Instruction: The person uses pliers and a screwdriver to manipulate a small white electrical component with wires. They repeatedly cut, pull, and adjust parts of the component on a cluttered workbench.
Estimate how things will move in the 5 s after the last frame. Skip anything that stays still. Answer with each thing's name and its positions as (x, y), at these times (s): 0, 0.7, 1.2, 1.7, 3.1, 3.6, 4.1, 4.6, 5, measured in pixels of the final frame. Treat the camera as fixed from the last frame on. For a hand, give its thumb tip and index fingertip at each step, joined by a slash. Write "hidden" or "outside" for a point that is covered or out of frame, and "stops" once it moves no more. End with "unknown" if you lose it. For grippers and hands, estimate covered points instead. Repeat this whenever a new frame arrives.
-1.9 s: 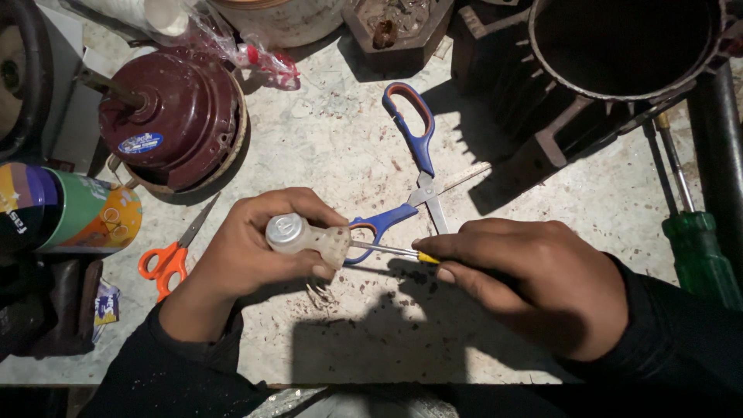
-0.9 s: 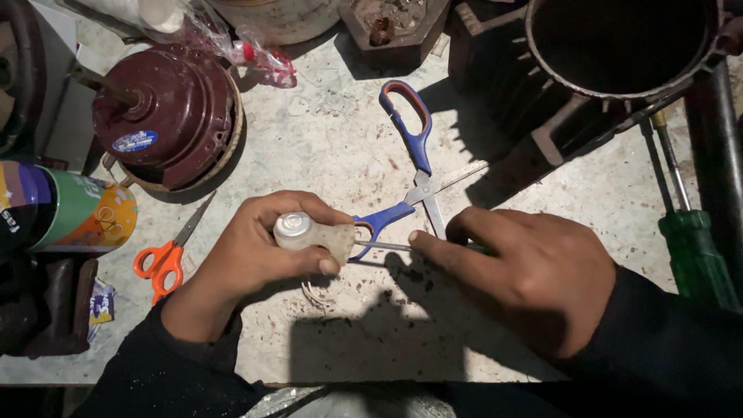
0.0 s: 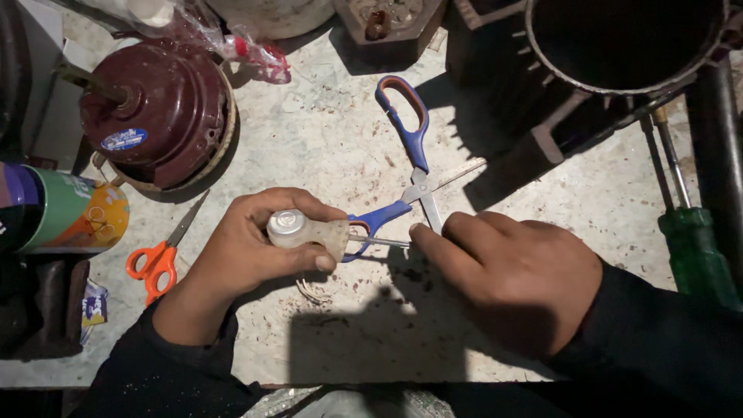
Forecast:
small screwdriver with green handle and yellow collar: (407, 245) (425, 234) (418, 236) (407, 237) (418, 246) (419, 247) (419, 242) (414, 240) (413, 230)
right hand: (469, 280)/(427, 221) (483, 229)/(462, 201) (480, 252)/(444, 220) (470, 267)/(425, 218) (448, 279)/(430, 227) (446, 272)/(428, 228) (459, 277)/(433, 222) (455, 273)/(424, 216) (468, 255)/(428, 211)

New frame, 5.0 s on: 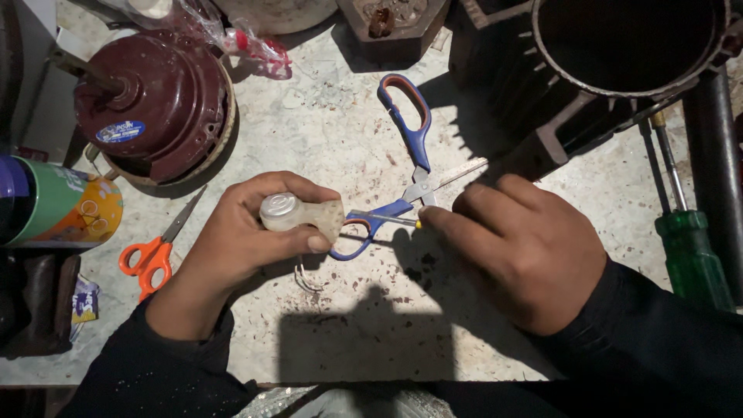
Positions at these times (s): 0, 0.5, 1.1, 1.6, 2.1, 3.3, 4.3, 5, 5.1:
small white electrical component with silver cap and wires: (302, 216) (301, 215) (301, 217) (302, 217) (306, 219) (304, 213) (227, 169) (214, 266) (212, 267)
small screwdriver with green handle and yellow collar: (418, 224) (425, 234) (424, 246) (420, 233) (421, 236) (456, 221) (449, 227) (353, 179) (354, 175)
left hand: (324, 244)/(331, 204) (323, 242)/(327, 200) (322, 247)/(329, 204) (322, 249)/(330, 205) (327, 247)/(334, 207) (338, 231)/(332, 186) (246, 194)/(249, 136) (214, 301)/(230, 240) (208, 302)/(224, 243)
right hand: (472, 250)/(433, 205) (437, 263)/(424, 232) (441, 267)/(428, 254) (453, 263)/(424, 215) (468, 275)/(432, 220) (442, 249)/(449, 218) (441, 239)/(416, 203) (363, 190)/(358, 187) (357, 193)/(348, 179)

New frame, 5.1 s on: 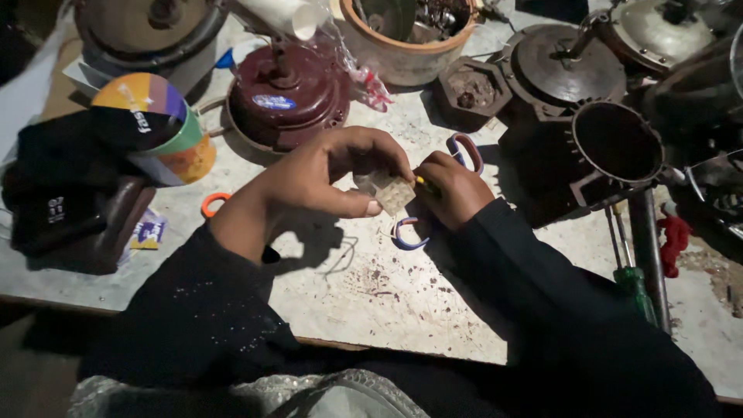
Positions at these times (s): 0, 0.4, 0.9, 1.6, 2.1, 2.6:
small screwdriver with green handle and yellow collar: (423, 182) (457, 165) (460, 162) (458, 161) (452, 166) (463, 161)
left hand: (370, 213)/(402, 176) (378, 209)/(403, 183) (401, 195)/(397, 167) (404, 184)/(400, 173) (408, 182)/(407, 169) (386, 188)/(382, 183)
right hand: (421, 196)/(417, 184) (428, 175)/(424, 168) (430, 173)/(428, 166) (434, 169)/(435, 165) (426, 178)/(428, 176) (445, 176)/(444, 166)

